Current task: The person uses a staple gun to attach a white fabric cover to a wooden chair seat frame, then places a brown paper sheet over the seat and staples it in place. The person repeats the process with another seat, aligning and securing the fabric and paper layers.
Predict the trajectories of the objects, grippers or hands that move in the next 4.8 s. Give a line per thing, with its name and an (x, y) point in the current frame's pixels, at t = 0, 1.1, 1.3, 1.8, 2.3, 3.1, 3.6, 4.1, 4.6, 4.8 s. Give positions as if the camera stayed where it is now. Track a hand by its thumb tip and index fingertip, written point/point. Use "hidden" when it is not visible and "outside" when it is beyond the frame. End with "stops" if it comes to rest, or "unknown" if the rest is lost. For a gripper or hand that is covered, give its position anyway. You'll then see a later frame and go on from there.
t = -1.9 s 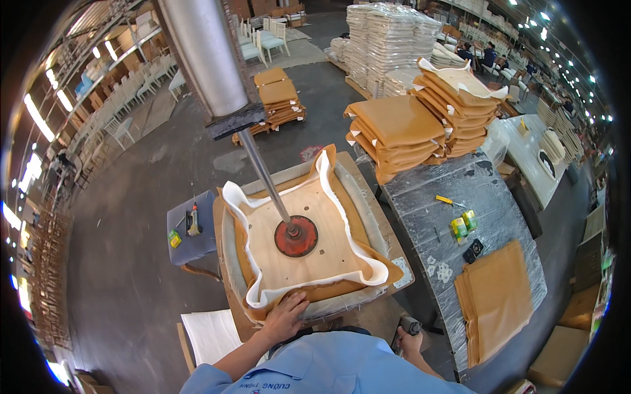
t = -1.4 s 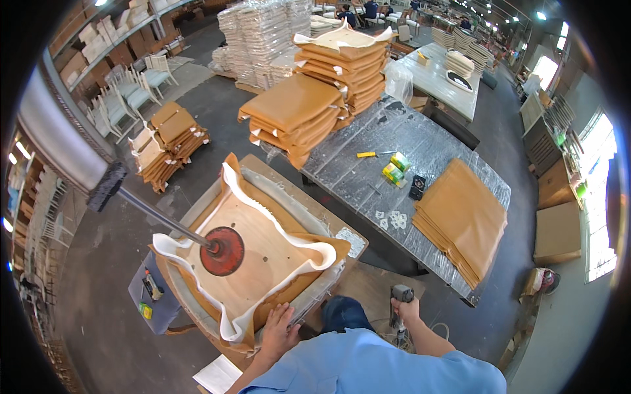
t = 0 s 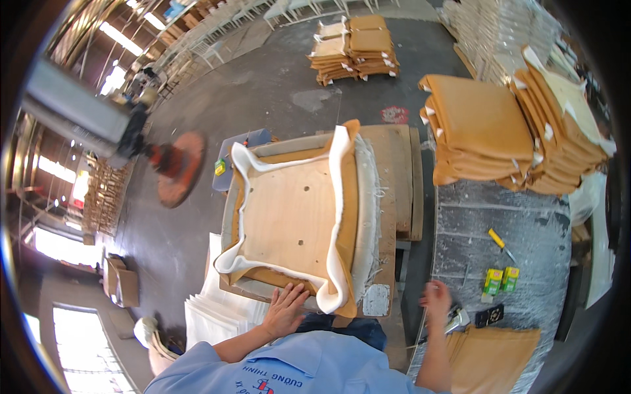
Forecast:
tan upholstered chair seat: (291, 217) (346, 232) (347, 231) (411, 264) (347, 236) (335, 232) (372, 229) (363, 316) (469, 168) (489, 107)
square rotating seat mold: (304, 219) (214, 223) (214, 223) (214, 223) (214, 223) (214, 223) (214, 223) (214, 223) (311, 208) (306, 203)
left hand: (304, 317)/(308, 291) (286, 206)/(294, 212) (287, 186)/(296, 194) (305, 153)/(346, 143) (284, 196)/(293, 204) (278, 207)/(283, 214) (295, 184)/(312, 186) (344, 208)/(370, 202) (395, 216)/(400, 204) (392, 224)/(395, 216)
right hand: (423, 291)/(428, 285) (440, 239)/(431, 247) (439, 219)/(430, 227) (536, 300)/(527, 266) (428, 234)/(420, 229) (412, 220)/(425, 213) (449, 328)/(442, 316) outside/(468, 372) (493, 243)/(494, 228) (510, 168)/(517, 162)

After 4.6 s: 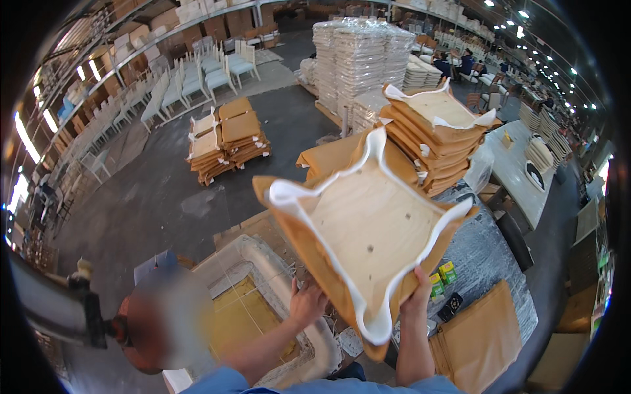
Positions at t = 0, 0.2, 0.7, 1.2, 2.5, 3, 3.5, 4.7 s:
tan upholstered chair seat: (367, 229) (365, 166) (349, 160) stops
pneumatic staple gun: (426, 330) (426, 330) (426, 330) (426, 330) (415, 324) (408, 323) (393, 321) (392, 318)
square rotating seat mold: (246, 320) (240, 319) (241, 323) (243, 322) (235, 327) stops
strip of staples: (400, 294) (400, 294) (400, 294) (400, 294) (400, 294) (400, 294) (400, 294) (397, 319)
left hand: (319, 292)/(317, 280) (320, 299)/(319, 291) (315, 305)/(313, 299) (313, 306)/(312, 301) (387, 324)/(391, 332) (396, 342)/(399, 334) (380, 334)/(385, 328) (392, 343)/(393, 331)
right hand: (413, 268)/(407, 256) (400, 204)/(402, 195) (374, 177)/(376, 181) (384, 228)/(391, 228) (410, 326)/(409, 325) (405, 316)/(390, 315) (394, 306)/(388, 308) (395, 334)/(398, 330)

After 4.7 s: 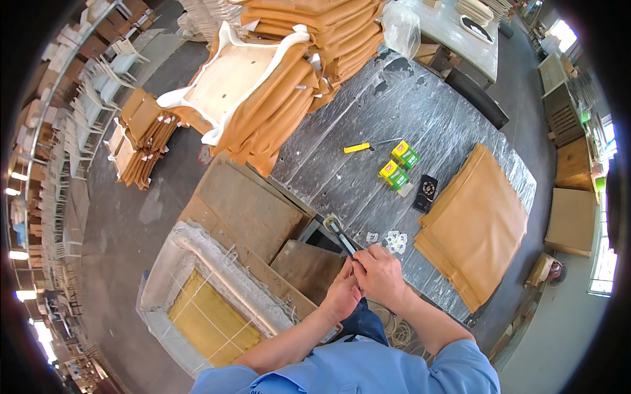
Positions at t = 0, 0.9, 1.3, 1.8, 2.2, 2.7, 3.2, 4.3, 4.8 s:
pneumatic staple gun: (345, 244) (415, 247) (384, 258) (382, 220) stops
tan leather cover sheet: (475, 225) (475, 225) (475, 225) (475, 225) (475, 225) (470, 210) (466, 215) hidden outside
square rotating seat mold: (212, 315) (212, 315) (212, 315) (212, 315) (219, 311) (214, 315) (208, 315) (194, 362) (183, 393)
left hand: (361, 271)/(360, 253) (415, 306)/(397, 256) (400, 290)/(384, 251) (263, 298)/(240, 279) (257, 309)/(230, 296) (268, 335)/(242, 319) (283, 363)/(268, 347) (271, 366)/(256, 355) (285, 348)/(294, 319)
right hand: (356, 264)/(357, 258) (465, 185)/(432, 196) (417, 239)/(403, 226) (375, 217)/(392, 213) (367, 216)/(382, 212) (429, 232)/(437, 224) (447, 218)/(450, 220) unknown

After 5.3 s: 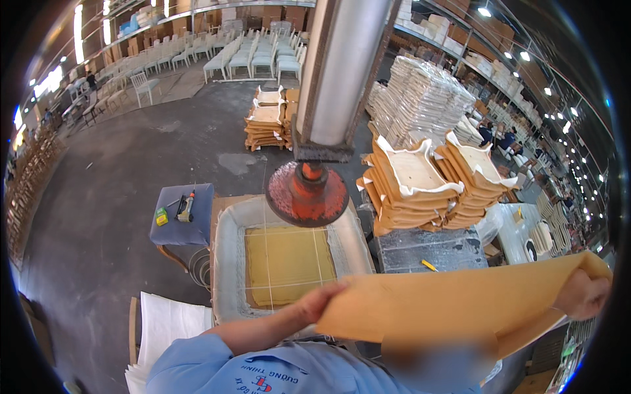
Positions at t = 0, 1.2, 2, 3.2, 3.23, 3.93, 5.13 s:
tan leather cover sheet: (458, 303) (283, 229) (290, 270) (291, 274) (290, 274) (295, 273) (248, 303)
left hand: (349, 283)/(363, 287) (212, 226)/(210, 229) (212, 294)/(211, 297) (277, 324)/(274, 305) (288, 333)/(288, 311) (296, 345)/(305, 323) (308, 333)/(305, 318)

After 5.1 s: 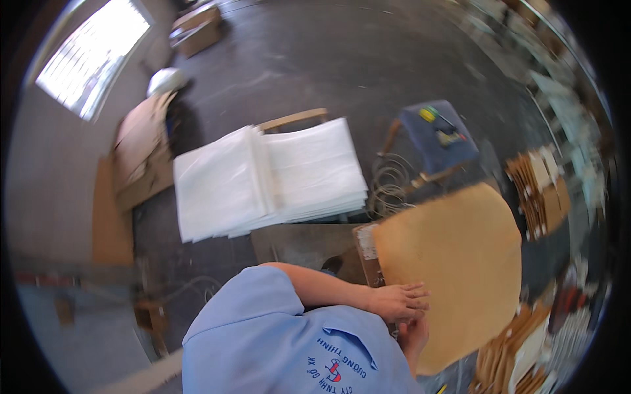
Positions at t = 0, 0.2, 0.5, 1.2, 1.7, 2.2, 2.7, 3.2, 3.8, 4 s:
tan leather cover sheet: (454, 271) (449, 261) (456, 255) (450, 257) stops
plywood seat with white padding: (219, 182) (219, 182) (219, 182) (212, 189) (209, 188) (195, 178) (164, 133) (278, 121) (363, 44) (484, 13)
left hand: (405, 319)/(422, 313) (364, 274)/(368, 267) (273, 236)/(277, 238) (229, 215)/(235, 218) (227, 213)/(234, 215) (188, 185)/(194, 181) (138, 138)/(147, 133) (186, 130)/(195, 132) outside unknown
right hand: (400, 319)/(410, 318) (404, 318)/(414, 318) (407, 319)/(417, 321) (424, 306)/(434, 302) (426, 311)/(436, 306) (422, 328)/(432, 323) (404, 330)/(410, 325) (420, 307)/(431, 299) (456, 198)/(492, 156) (519, 97)/(521, 82)

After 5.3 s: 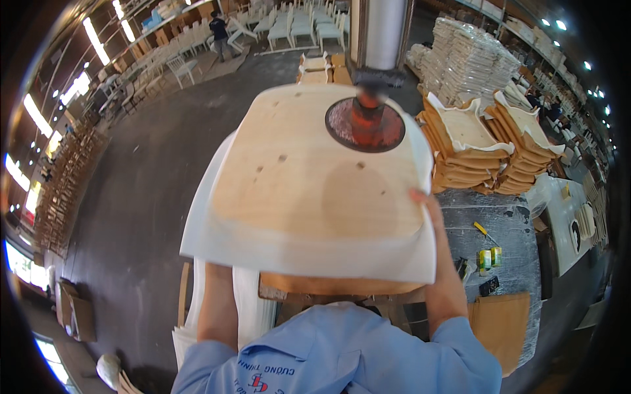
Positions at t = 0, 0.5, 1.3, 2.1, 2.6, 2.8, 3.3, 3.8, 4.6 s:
plywood seat with white padding: (315, 177) (357, 189) (346, 218) (344, 216) (344, 217) (350, 218) (349, 221) stops
left hand: (217, 210)/(223, 192) (272, 213)/(274, 205) (279, 247)/(275, 236) (278, 250)/(274, 238) (284, 253)/(268, 236) (289, 253)/(273, 239) (278, 252)/(270, 245) (261, 238)/(264, 233) (263, 227)/(269, 227)
right hand: (415, 189)/(407, 184) (440, 209)/(433, 201) (412, 234)/(409, 228) (405, 252)/(415, 237) (412, 255)/(420, 240) (415, 254)/(423, 239) (417, 256)/(426, 250) (427, 243)/(421, 250) (430, 236)/(431, 240)

